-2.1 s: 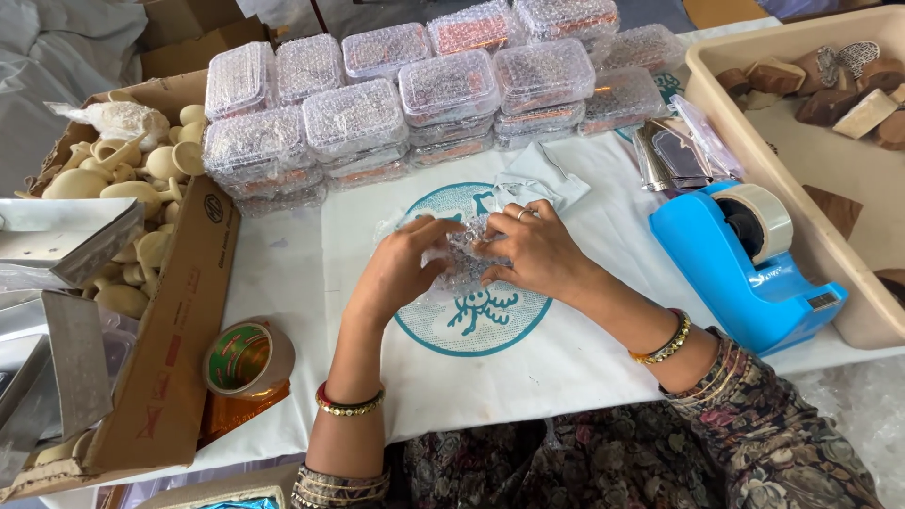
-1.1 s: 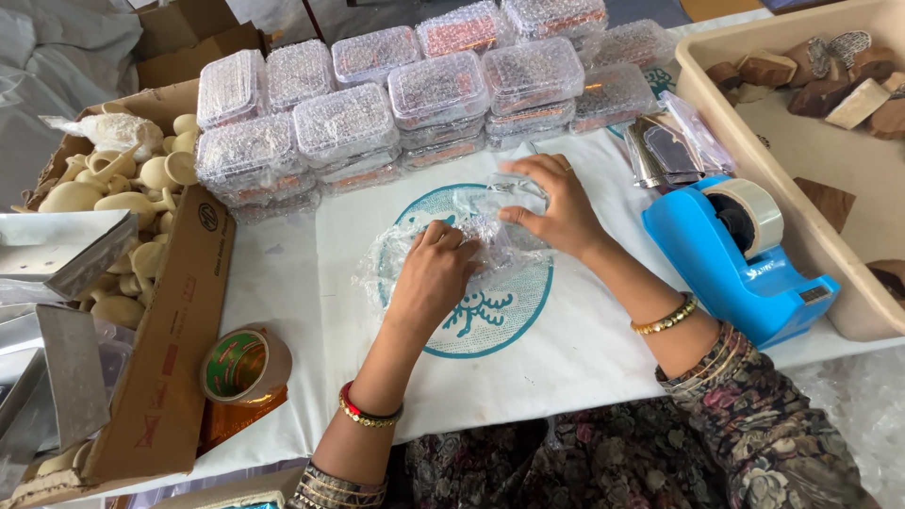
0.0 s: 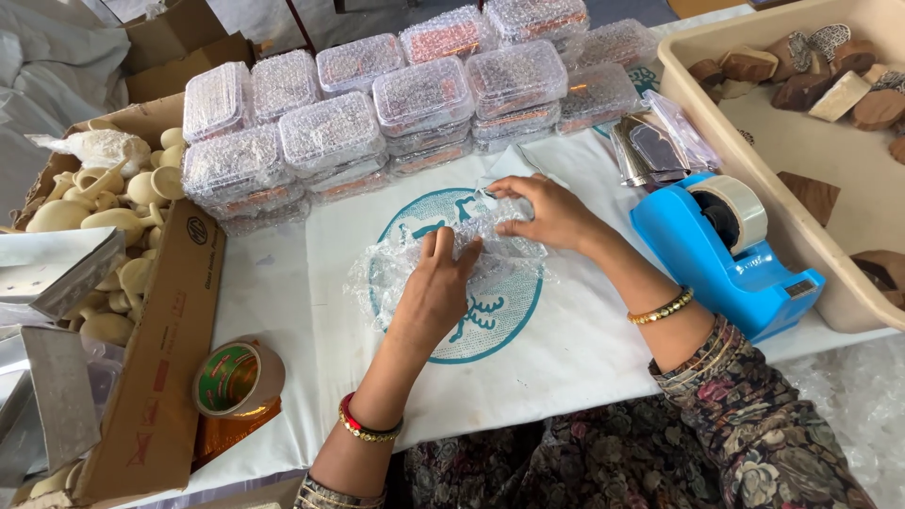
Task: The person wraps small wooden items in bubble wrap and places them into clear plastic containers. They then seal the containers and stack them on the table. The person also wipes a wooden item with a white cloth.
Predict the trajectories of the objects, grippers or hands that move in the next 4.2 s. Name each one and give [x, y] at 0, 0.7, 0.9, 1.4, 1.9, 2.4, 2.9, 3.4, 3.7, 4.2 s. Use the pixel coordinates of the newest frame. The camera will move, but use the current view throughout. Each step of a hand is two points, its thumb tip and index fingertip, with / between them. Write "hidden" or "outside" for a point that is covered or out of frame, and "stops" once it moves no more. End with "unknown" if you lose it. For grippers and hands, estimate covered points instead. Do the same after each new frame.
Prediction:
small plastic container in loose bubble wrap: [464, 249] [461, 250] [459, 249] [457, 249] [458, 250] [460, 250] [444, 259] stops
left hand: [450, 281]/[478, 239] [451, 286]/[499, 229] [454, 282]/[502, 237] [465, 279]/[501, 240] [463, 275]/[490, 232] [454, 279]/[476, 237] [461, 275]/[482, 232] [457, 278]/[474, 220] [459, 276]/[470, 214] [468, 273]/[481, 223]
right hand: [499, 227]/[494, 194] [518, 237]/[509, 226] [524, 238]/[512, 227] [523, 216]/[516, 220] [505, 250]/[501, 196] [507, 244]/[511, 213] [493, 246]/[473, 217] [495, 253]/[468, 212] [488, 262]/[462, 215] [512, 252]/[485, 170]

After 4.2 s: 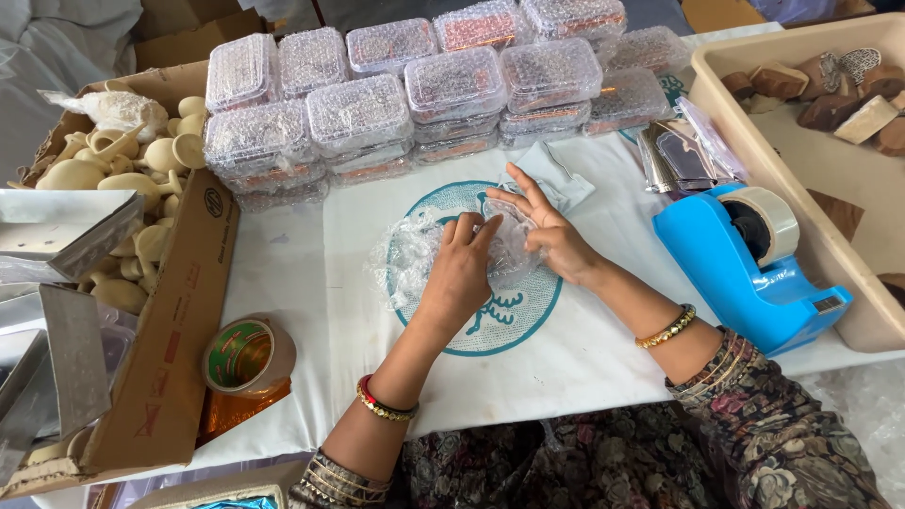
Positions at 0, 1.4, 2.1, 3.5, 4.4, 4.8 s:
small plastic container in loose bubble wrap: [464, 250] [465, 252] [463, 254] [463, 254] [448, 259] [436, 256]
left hand: [482, 266]/[500, 217] [482, 272]/[508, 246] [487, 274]/[508, 248] [484, 283]/[491, 242] [431, 242]/[436, 195] [404, 245]/[388, 198]
right hand: [528, 249]/[507, 165] [505, 218]/[490, 196] [517, 227]/[499, 188] [507, 255]/[482, 199] [456, 298]/[443, 223] [453, 295]/[435, 232]

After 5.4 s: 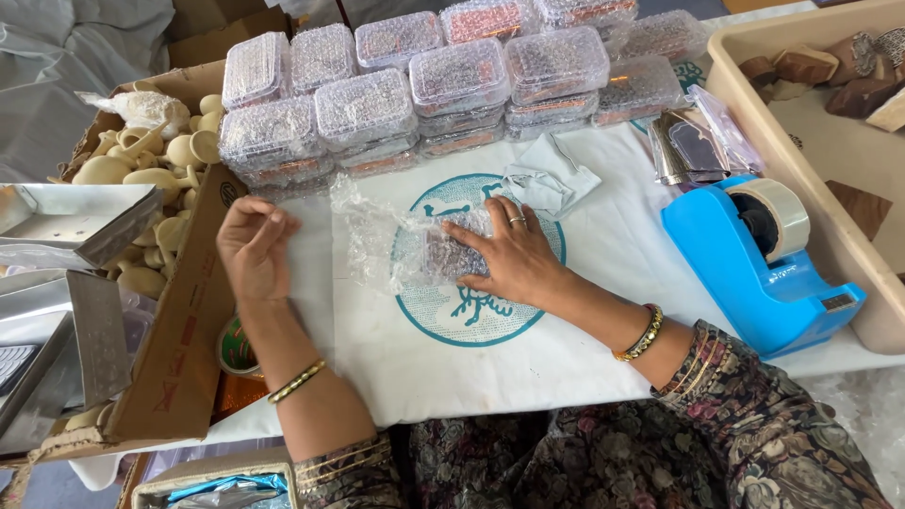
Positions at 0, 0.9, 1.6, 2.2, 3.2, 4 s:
small plastic container in loose bubble wrap: [444, 249] [442, 243] [439, 238] [438, 233] [433, 237] [426, 237]
left hand: [296, 226]/[284, 221] [405, 267]/[377, 194] [405, 221]/[395, 209] [380, 213]/[380, 185] [374, 206]/[377, 196] [403, 283]/[392, 230]
right hand: [460, 286]/[443, 226] [472, 283]/[463, 211] [467, 283]/[439, 241] [470, 279]/[438, 247] [465, 277]/[428, 242] [462, 277]/[429, 242]

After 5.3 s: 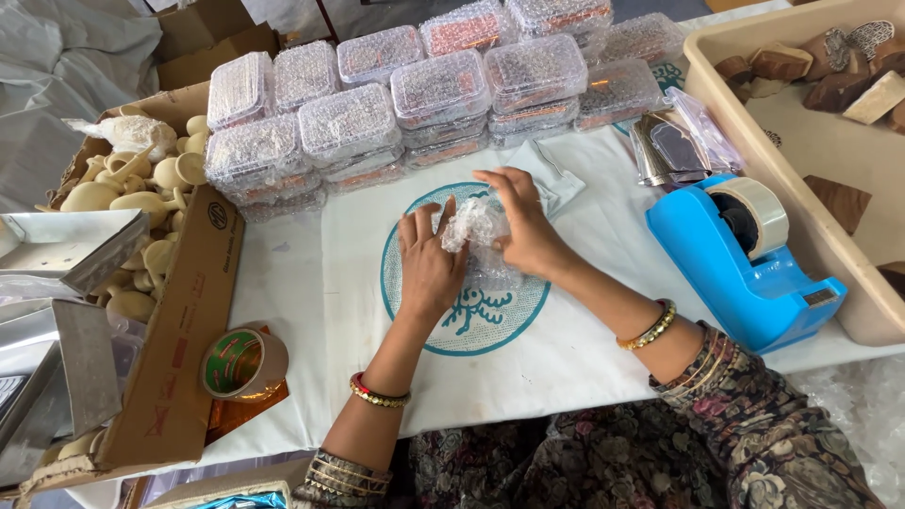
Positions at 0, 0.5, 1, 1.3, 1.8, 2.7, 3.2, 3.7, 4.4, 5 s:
left hand: [465, 242]/[452, 198] [455, 240]/[456, 207] [509, 266]/[479, 207] [501, 261]/[477, 208] [482, 272]/[493, 226] [474, 278]/[477, 208] [475, 272]/[471, 228] [470, 267]/[486, 238] [474, 272]/[478, 238] [474, 272]/[477, 231]
right hand: [499, 240]/[477, 175] [487, 249]/[492, 227] [492, 243]/[488, 214] [493, 245]/[493, 232] [503, 261]/[505, 249] [492, 276]/[490, 224] [491, 267]/[481, 222] [502, 253]/[502, 251] [499, 256]/[500, 258] [499, 262]/[512, 242]

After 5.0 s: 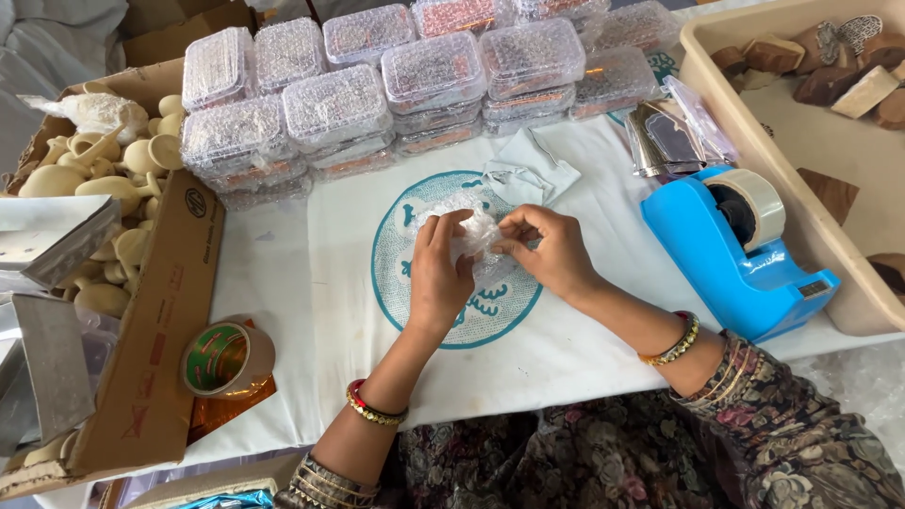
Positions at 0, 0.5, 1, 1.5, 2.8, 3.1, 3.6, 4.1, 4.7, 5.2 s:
strip of clear tape: hidden hidden hidden hidden hidden hidden hidden hidden [796, 266] [817, 269]
left hand: [467, 260]/[470, 217] [468, 258]/[479, 225] [477, 262]/[458, 204] [487, 271]/[483, 239] [478, 259]/[470, 237] [478, 260]/[479, 248] [527, 299]/[493, 245] [515, 283]/[489, 241] [497, 272]/[495, 243] [502, 273]/[496, 240]
right hand: [492, 250]/[505, 229] [490, 246]/[495, 220] [487, 253]/[484, 214] [493, 252]/[495, 249] [486, 247]/[493, 214] [493, 243]/[505, 238] [495, 234]/[504, 239] [599, 298]/[598, 283] [804, 290]/[818, 282] [842, 287]/[837, 284]

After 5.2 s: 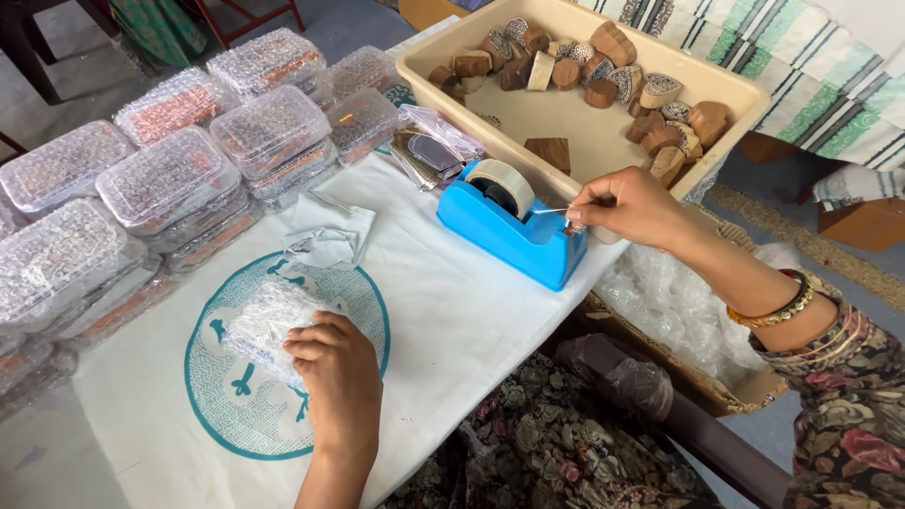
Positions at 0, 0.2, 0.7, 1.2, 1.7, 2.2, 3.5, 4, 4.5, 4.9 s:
small plastic container in loose bubble wrap: [280, 331] [280, 330] [280, 330] [278, 331] [270, 332] [256, 340] stops
strip of clear tape: [552, 211] [559, 212] [567, 228] [564, 229] [439, 277] [296, 332] [286, 324] hidden hidden hidden
left hand: [329, 340]/[306, 313] [331, 341]/[308, 315] [331, 342]/[307, 315] [329, 348]/[306, 316] [329, 351]/[303, 317] [325, 384]/[290, 338] [327, 390]/[298, 337] [313, 385]/[280, 335] stops
right hand: [570, 216]/[568, 215] [574, 219]/[578, 221] [592, 233]/[596, 238] [591, 241]/[594, 240] [601, 261]/[618, 262] [308, 321]/[305, 318] [291, 324]/[298, 315] [284, 316]/[290, 307] [266, 334]/[265, 307] [272, 333]/[262, 310]

